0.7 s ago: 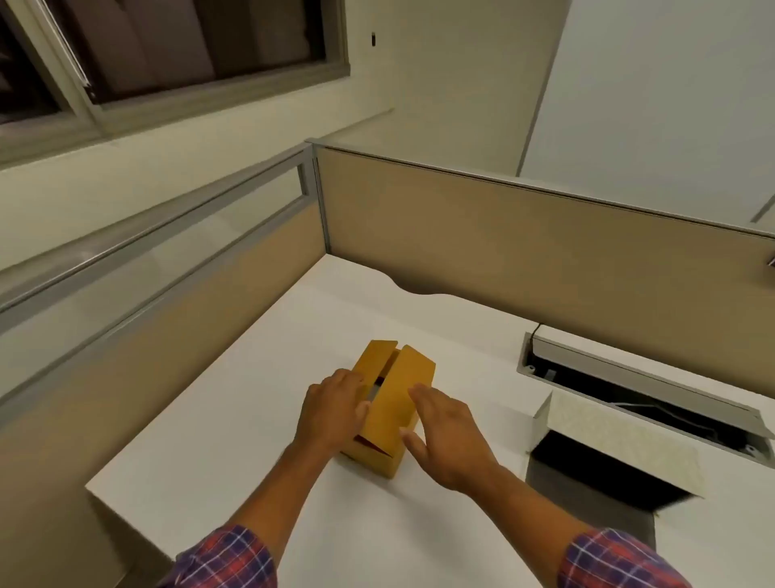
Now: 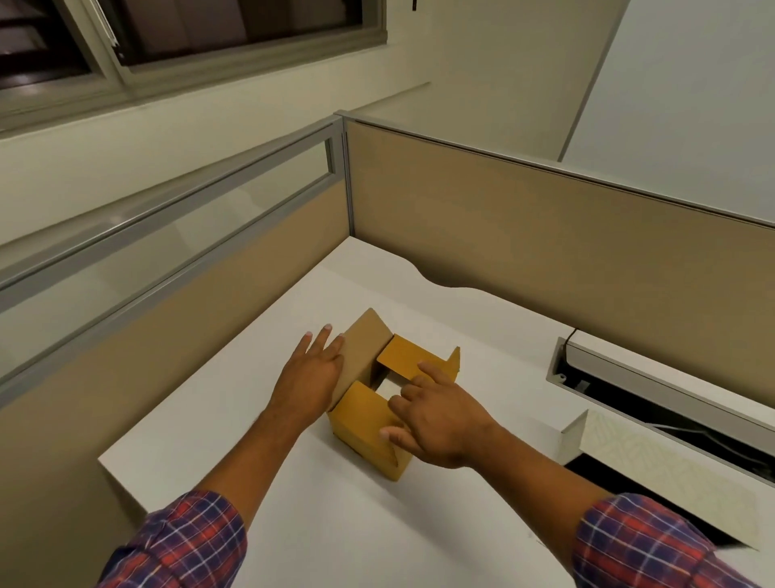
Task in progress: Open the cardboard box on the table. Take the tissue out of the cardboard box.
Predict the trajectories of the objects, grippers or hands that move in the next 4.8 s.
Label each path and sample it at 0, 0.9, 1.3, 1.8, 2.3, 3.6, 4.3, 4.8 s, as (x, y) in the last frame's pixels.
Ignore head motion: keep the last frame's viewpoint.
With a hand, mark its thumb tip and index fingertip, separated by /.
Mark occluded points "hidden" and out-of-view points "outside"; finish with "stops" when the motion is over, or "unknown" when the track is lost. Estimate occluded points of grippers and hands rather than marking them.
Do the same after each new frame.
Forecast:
yellow-brown cardboard box: (385, 398) (388, 414) (392, 411) (396, 418) (396, 415) (397, 412) (391, 416) (386, 411)
stack of white tissues: (389, 388) (389, 388) (389, 388) (389, 388) (415, 395) (413, 410) (410, 393) (439, 372)
left hand: (326, 382)/(338, 358) (340, 449)/(357, 373) (334, 450)/(355, 372) (339, 449)/(358, 373) (417, 408)/(401, 379) (430, 408)/(406, 408) (422, 375)/(408, 390) (412, 348)/(424, 344)
right hand: (386, 426)/(405, 411) (396, 432)/(415, 441) (422, 399)/(440, 348) (437, 404)/(447, 373) (422, 440)/(438, 389) (417, 492)/(425, 431) (418, 482)/(433, 428) (458, 427)/(482, 383)

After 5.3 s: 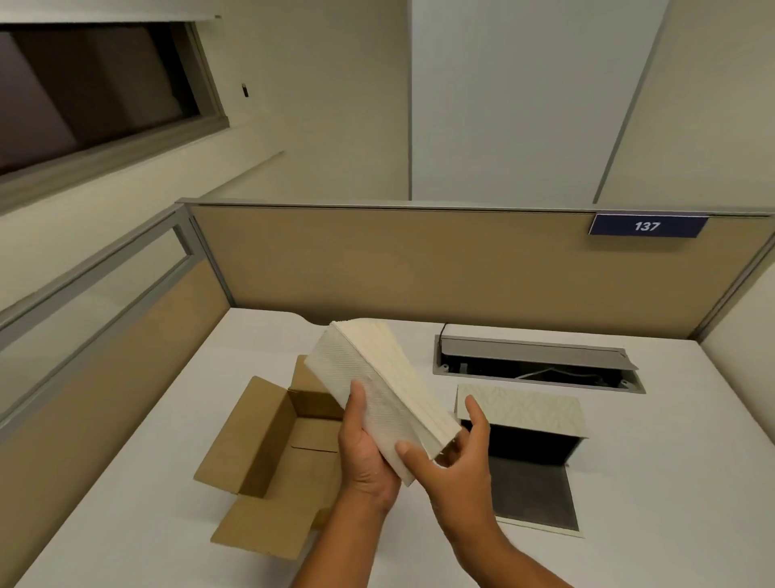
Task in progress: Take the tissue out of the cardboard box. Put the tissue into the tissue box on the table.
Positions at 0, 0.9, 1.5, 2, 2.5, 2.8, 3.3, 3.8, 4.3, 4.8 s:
stack of white tissues: (381, 394) (508, 517) (513, 470) stops
patterned cream tissue box: (523, 436) (523, 436) (523, 436) (523, 436) (523, 436) (518, 416) (523, 425) (525, 460) (522, 475) (522, 478)
left hand: (370, 385)/(384, 374) (462, 478)/(454, 497) (474, 444)/(472, 454) (462, 436)/(463, 452) (464, 431)/(467, 450) (451, 434)/(452, 423) (457, 439)/(479, 416) (457, 451)/(470, 459) (469, 479)/(468, 493) (467, 482)/(465, 487)
right hand: (398, 446)/(467, 393) (570, 515)/(563, 520) (573, 456)/(565, 466) (569, 450)/(563, 461) (564, 446)/(579, 452) (580, 433)/(580, 424) (592, 442)/(581, 435) (605, 476)/(591, 496) (593, 500)/(589, 542) (588, 502)/(596, 550)

